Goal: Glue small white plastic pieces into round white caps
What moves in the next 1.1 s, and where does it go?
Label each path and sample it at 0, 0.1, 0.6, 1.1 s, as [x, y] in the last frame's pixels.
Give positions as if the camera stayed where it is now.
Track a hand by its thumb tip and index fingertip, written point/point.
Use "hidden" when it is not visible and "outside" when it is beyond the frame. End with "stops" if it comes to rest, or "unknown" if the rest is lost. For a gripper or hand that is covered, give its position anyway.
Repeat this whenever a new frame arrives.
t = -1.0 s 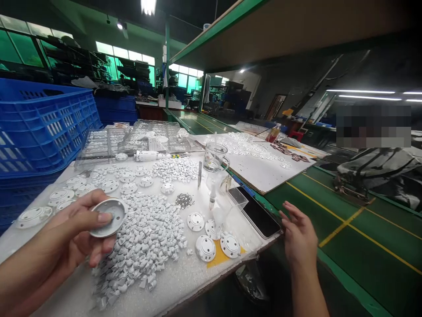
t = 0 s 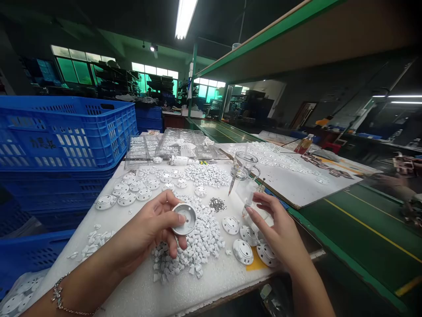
thin metal applicator stick: hidden hidden [258, 185] [288, 233]
right hand: [250, 208]/[252, 196] [246, 208]/[249, 197] [257, 183]/[262, 183] [272, 227]/[267, 216]

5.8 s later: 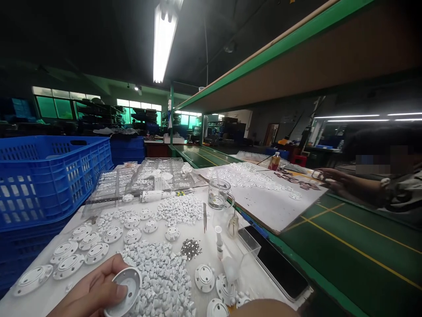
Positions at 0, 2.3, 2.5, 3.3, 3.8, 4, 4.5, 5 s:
round white cap: hidden [106, 289] [106, 289] [114, 301] [136, 305] [145, 314] outside outside

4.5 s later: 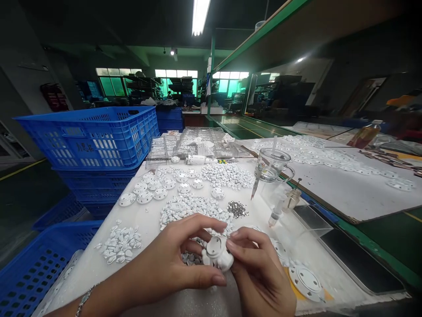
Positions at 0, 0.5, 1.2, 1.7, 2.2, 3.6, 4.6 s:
round white cap: [218, 253] [219, 257] [246, 253] [250, 258] [248, 261] [244, 268] [229, 275]
left hand: [222, 280]/[227, 230] [221, 278]/[229, 228] [167, 169]/[171, 169] [182, 169]/[179, 166] [185, 166]/[181, 163] [245, 263]/[250, 264] [203, 267]/[244, 277]
right hand: [232, 253]/[227, 253] [229, 249]/[224, 244] [249, 244]/[242, 236] [249, 253]/[250, 251] [251, 253]/[245, 254] [233, 255]/[243, 262] [323, 289]/[329, 272]

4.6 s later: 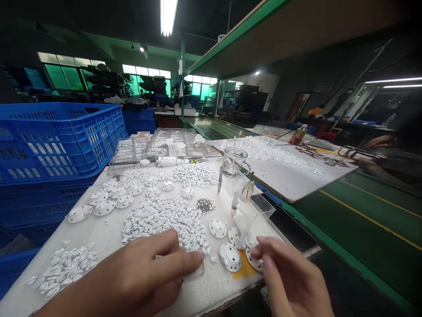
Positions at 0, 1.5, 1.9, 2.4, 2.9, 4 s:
round white cap: [188, 269] [169, 216] stops
translucent glue squeeze bottle: [243, 223] [226, 224] [218, 226] [216, 225] [214, 225] [242, 219]
left hand: [164, 267]/[201, 266] [171, 213]/[166, 206] [171, 215]/[167, 209] stops
right hand: [264, 259]/[267, 244] [223, 213]/[233, 211] [217, 215]/[231, 218] [217, 218]/[228, 219] [214, 218]/[224, 221] [239, 220]/[257, 220]

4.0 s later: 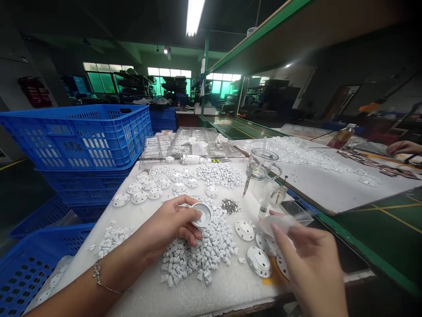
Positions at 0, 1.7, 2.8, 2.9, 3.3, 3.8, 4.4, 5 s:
round white cap: [200, 215] [206, 227] [205, 226] [206, 226] [205, 226] [209, 226] [251, 254] [225, 244]
thin metal applicator stick: [282, 186] [273, 237] [329, 191] [332, 188] [304, 181] [286, 187] stops
left hand: [204, 212]/[198, 206] [211, 224]/[207, 218] [210, 223]/[204, 216] [210, 223]/[205, 219] [209, 222]/[204, 216] [212, 220]/[209, 214] [207, 235]/[212, 235] [207, 236]/[204, 242]
right hand: [273, 226]/[293, 229] [303, 262]/[304, 261] unknown

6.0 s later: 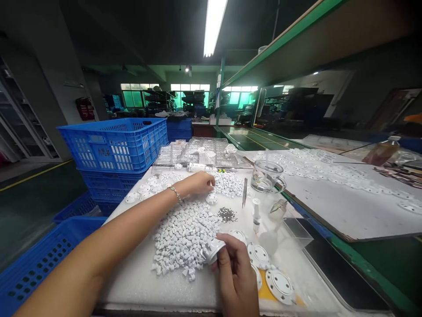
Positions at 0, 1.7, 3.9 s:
round white cap: [214, 250] [207, 243] [201, 231]
translucent glue squeeze bottle: [268, 241] [268, 241] [310, 256]
left hand: [215, 190]/[213, 188] [211, 240]/[213, 238] [201, 237]/[204, 225]

